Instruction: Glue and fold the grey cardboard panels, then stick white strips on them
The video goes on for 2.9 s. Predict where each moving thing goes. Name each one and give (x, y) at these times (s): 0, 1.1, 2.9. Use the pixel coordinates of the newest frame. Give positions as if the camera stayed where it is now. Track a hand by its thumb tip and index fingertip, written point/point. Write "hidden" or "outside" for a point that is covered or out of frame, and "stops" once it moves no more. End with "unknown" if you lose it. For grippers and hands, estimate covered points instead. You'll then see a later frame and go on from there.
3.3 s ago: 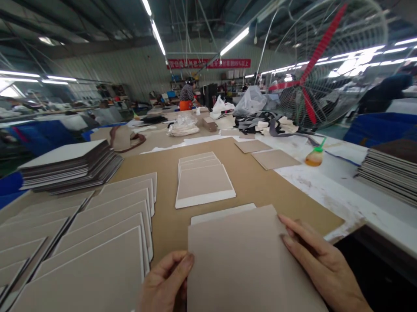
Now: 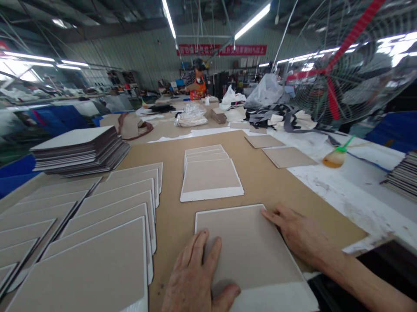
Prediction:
grey cardboard panel: (246, 245) (246, 254) (212, 182)
left hand: (227, 286)/(218, 241) (225, 285)/(212, 235) (228, 286)/(220, 251)
right hand: (281, 224)/(261, 214) (272, 204)/(268, 196) (232, 168)/(234, 165)

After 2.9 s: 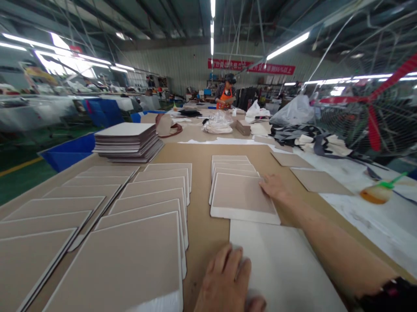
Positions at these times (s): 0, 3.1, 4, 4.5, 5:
grey cardboard panel: (321, 181) hidden outside outside outside
left hand: (259, 306)/(249, 266) (249, 263)/(240, 250) (232, 282)/(221, 304) (234, 291)/outside (231, 275)/(231, 258)

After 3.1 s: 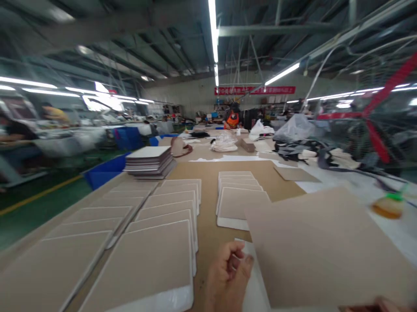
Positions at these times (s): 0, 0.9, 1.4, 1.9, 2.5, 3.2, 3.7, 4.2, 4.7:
grey cardboard panel: hidden (297, 288) (294, 310) (289, 298) (284, 282) (283, 273) (286, 271) stops
left hand: (249, 255)/(244, 248) (234, 266)/(227, 286) (238, 279)/(227, 301) (237, 270)/(238, 259) (237, 259)/(241, 262) (239, 262)/(241, 253) (241, 264)/(242, 251) stops

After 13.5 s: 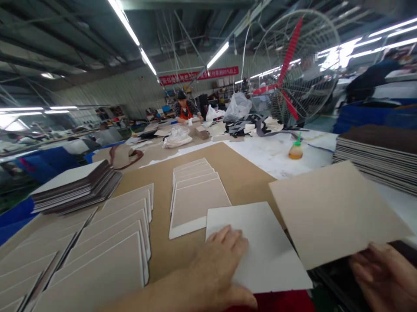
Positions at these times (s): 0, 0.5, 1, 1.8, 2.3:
grey cardboard panel: (336, 212) (277, 213) (252, 258) (242, 246) (244, 242)
left hand: (255, 306)/(248, 243) (223, 220)/(226, 219) (199, 241)/(199, 258) (206, 229)/(212, 223) (207, 226)/(212, 222)
right hand: (355, 239)/(354, 244) (299, 247)/(304, 253) (310, 236)/(298, 219) (273, 223)/(272, 217) (270, 224)/(270, 220)

